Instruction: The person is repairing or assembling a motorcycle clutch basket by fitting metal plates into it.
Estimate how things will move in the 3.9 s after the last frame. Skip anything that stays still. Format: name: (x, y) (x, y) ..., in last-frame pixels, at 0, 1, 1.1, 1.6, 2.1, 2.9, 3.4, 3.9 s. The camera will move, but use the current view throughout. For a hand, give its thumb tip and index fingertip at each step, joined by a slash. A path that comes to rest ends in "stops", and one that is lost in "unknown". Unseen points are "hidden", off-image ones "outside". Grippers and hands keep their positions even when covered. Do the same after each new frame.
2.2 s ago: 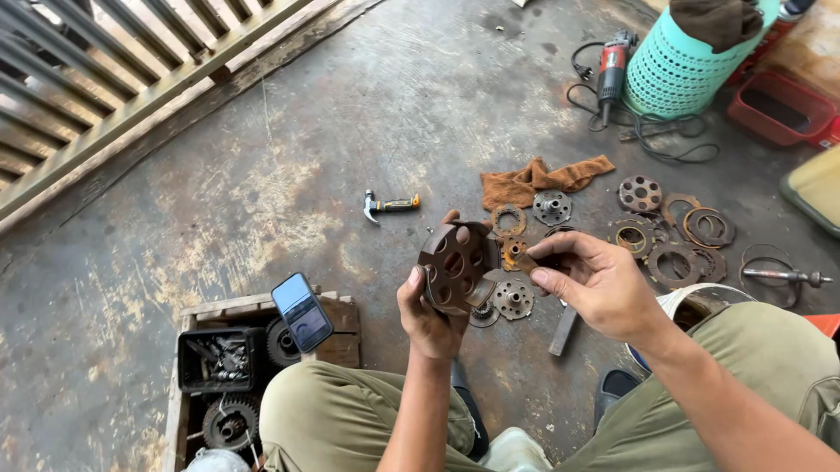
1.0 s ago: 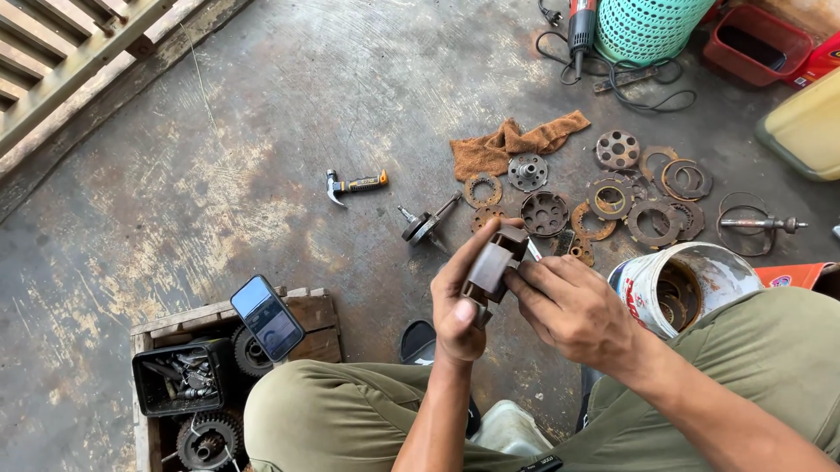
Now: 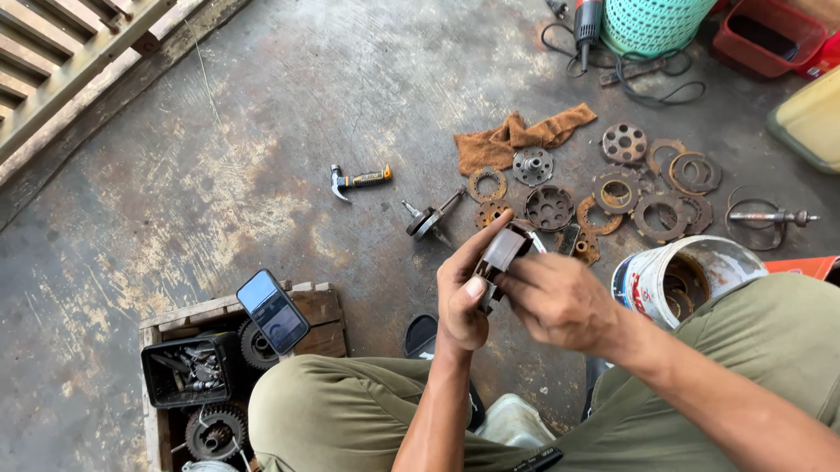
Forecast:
left hand: (486, 294)/(510, 214) (476, 300)/(500, 218) (469, 298)/(495, 219) (476, 297)/(496, 217) (480, 299)/(505, 217) (477, 305)/(501, 224) (480, 314)/(508, 227) (476, 313)/(506, 224)
right hand: (508, 285)/(495, 282) (504, 292)/(500, 292) (498, 293)/(497, 295) (507, 279)/(501, 284) (507, 294)/(502, 295) (503, 280)/(508, 291) (502, 300)/(503, 312) (499, 304)/(508, 314)

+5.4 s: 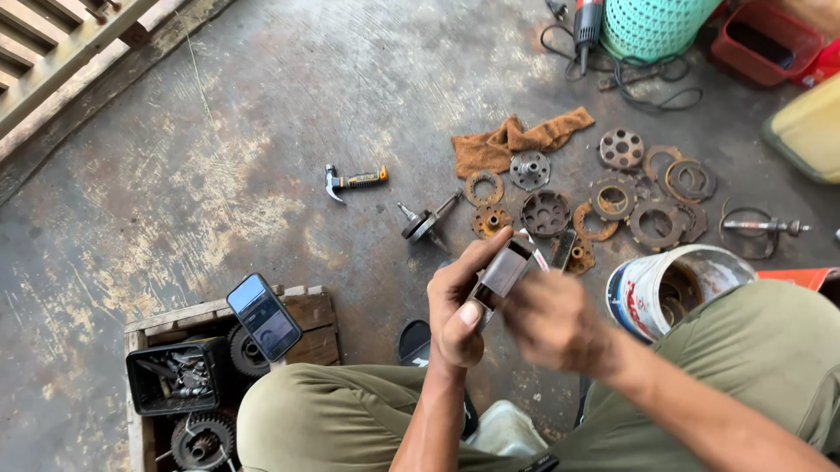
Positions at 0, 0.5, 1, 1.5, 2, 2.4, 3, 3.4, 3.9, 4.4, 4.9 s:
rusty round clutch basket with holes: (501, 277) (494, 277) (495, 277) (484, 279) (483, 274) (473, 267) (481, 268) stops
small folded sandpaper strip: hidden hidden hidden (596, 240) (563, 256) (534, 270) (504, 287) (551, 246) (540, 251) (533, 274) (556, 256)
left hand: (477, 319)/(508, 232) (474, 315)/(503, 229) (478, 318)/(504, 227) (453, 315)/(487, 230) (448, 313)/(486, 228) (426, 272)/(475, 210) (438, 282)/(491, 215) (427, 253)/(479, 202) (433, 261)/(481, 204) (427, 271)/(479, 208) (439, 266)/(482, 203)
right hand: (500, 306)/(500, 312) (500, 312)/(499, 305) (503, 297)/(502, 299) (605, 245)/(606, 228) (573, 271)/(577, 254) (552, 283)/(553, 265) (523, 309)/(506, 290) (563, 259)/(571, 242) (553, 269)/(552, 249) (547, 287)/(540, 270) (565, 265)/(559, 239)

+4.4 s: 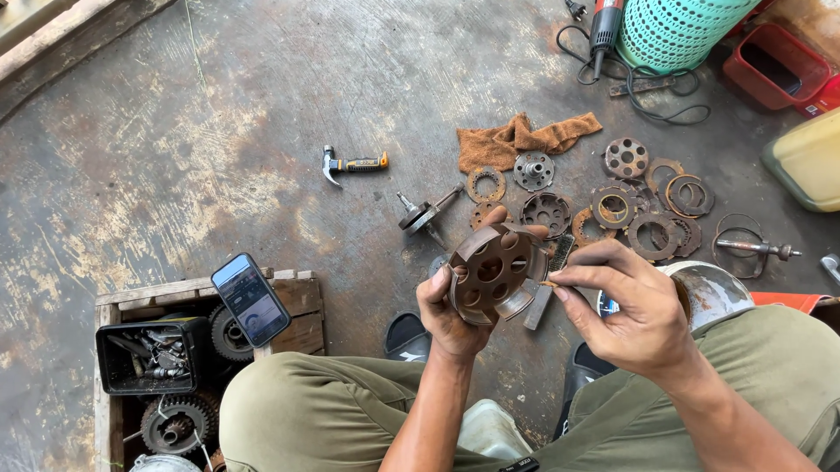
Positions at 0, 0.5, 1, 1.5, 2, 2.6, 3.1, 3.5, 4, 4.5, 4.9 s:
rusty round clutch basket with holes: (495, 271) (499, 267) (501, 263) (506, 262) (491, 257) (503, 261) (506, 261) (508, 263) (510, 264) (502, 258) (495, 251)
small folded sandpaper strip: (550, 283) (572, 266) (545, 260) (534, 269) (562, 265) (554, 249) (553, 257) (554, 260) (554, 265) (551, 251) (568, 249)
left hand: (443, 270)/(499, 209) (455, 266)/(503, 204) (448, 253)/(498, 203) (471, 254)/(508, 207) (442, 247)/(487, 204) (450, 242)/(503, 215) (458, 244)/(507, 217) (459, 242)/(515, 223) (457, 243)/(512, 223) (453, 248)/(502, 209) (440, 244)/(486, 211)
right hand: (563, 297)/(560, 280) (580, 277)/(576, 249) (558, 276)/(558, 255) (548, 281)/(538, 261) (568, 278)/(567, 256) (558, 260)/(564, 249) (565, 261)/(567, 255) (566, 273)/(568, 261) (565, 275)/(569, 254) (565, 268)/(560, 251) (565, 261)/(573, 239)

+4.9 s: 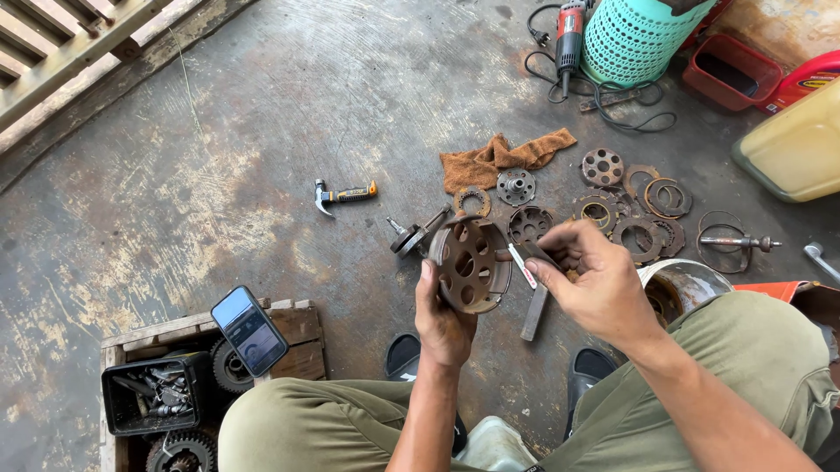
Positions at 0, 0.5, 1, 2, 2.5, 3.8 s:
rusty round clutch basket with holes: (470, 265) (472, 273) (480, 285) (474, 290) (478, 293) (464, 284)
small folded sandpaper strip: (538, 257) (512, 279) (495, 294) hidden hidden hidden
left hand: (416, 263)/(459, 228) (411, 270)/(468, 239) (448, 315)/(490, 241) (445, 318)/(485, 248) (451, 326)/(491, 253) (420, 310)/(469, 226)
right hand: (537, 269)/(541, 248) (528, 286)/(518, 281) (511, 314)/(500, 307) (489, 336)/(473, 314) (497, 333)/(473, 321) (516, 303)/(480, 304)

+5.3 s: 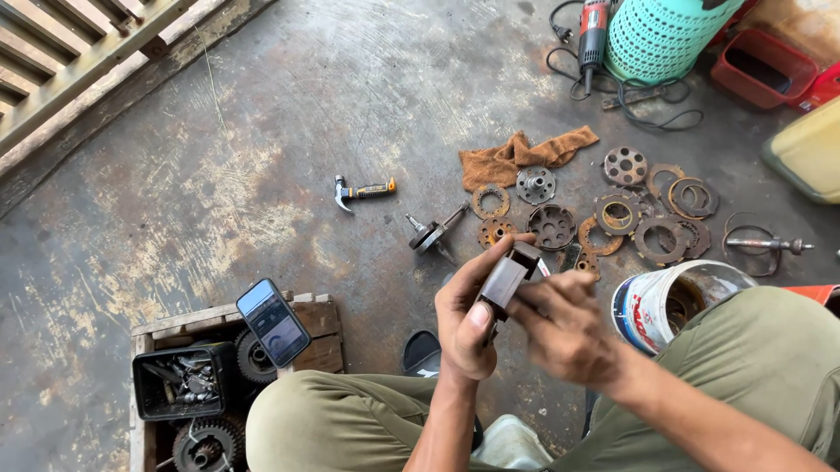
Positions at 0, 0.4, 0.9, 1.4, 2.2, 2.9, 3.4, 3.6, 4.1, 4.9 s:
rusty round clutch basket with holes: (507, 282) (510, 285) (487, 282) (488, 280) (497, 282) (502, 283) (502, 282) (504, 280) (504, 283) (500, 289)
small folded sandpaper strip: hidden (534, 285) (539, 297) (513, 287) (509, 311) (520, 315) (512, 316) (509, 319) (508, 324) (501, 328)
left hand: (490, 315)/(511, 240) (493, 317)/(513, 242) (468, 309)/(490, 234) (469, 308)/(489, 233) (482, 314)/(498, 242) (490, 321)/(505, 241) (492, 312)/(503, 235) (492, 312)/(504, 233) (489, 320)/(508, 237) (478, 322)/(505, 248)
right hand: (513, 305)/(505, 310) (530, 293)/(514, 295) (528, 301)/(528, 273) (516, 310)/(504, 303) (513, 337)/(492, 316) (531, 308)/(511, 305) (520, 310)/(507, 303) (521, 316)/(505, 302) (511, 323)/(495, 308) (506, 323)/(500, 324)

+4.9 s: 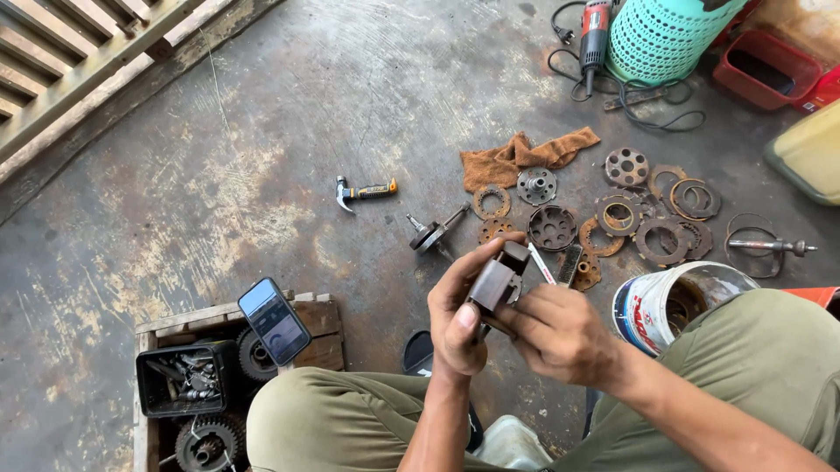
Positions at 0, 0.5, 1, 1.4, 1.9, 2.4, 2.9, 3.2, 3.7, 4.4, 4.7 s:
rusty round clutch basket with holes: (496, 285) (502, 283) (506, 285) (497, 283) (485, 284) (470, 276) (479, 273) (485, 272) (498, 273) (509, 276) (513, 278)
small folded sandpaper strip: (499, 324) (513, 314) (508, 325) (508, 318) (551, 288) (553, 295) (554, 297) (534, 293) (514, 302) hidden hidden
left hand: (474, 317)/(502, 243) (475, 319)/(506, 243) (479, 320)/(515, 244) (469, 318)/(505, 243) (456, 317)/(489, 237) (413, 289)/(465, 210) (423, 291)/(471, 215) (461, 299)/(483, 217) (488, 304)/(502, 227) (493, 304)/(518, 235) (495, 302)/(519, 240)
right hand: (504, 319)/(498, 320) (522, 315)/(509, 300) (514, 317)/(499, 317) (509, 306)/(499, 309) (541, 292)/(529, 284) (534, 298)/(539, 287) (536, 298)/(540, 294) (537, 287)/(524, 282) (524, 301)/(515, 290) (509, 317)/(505, 318) (516, 302)/(510, 304)

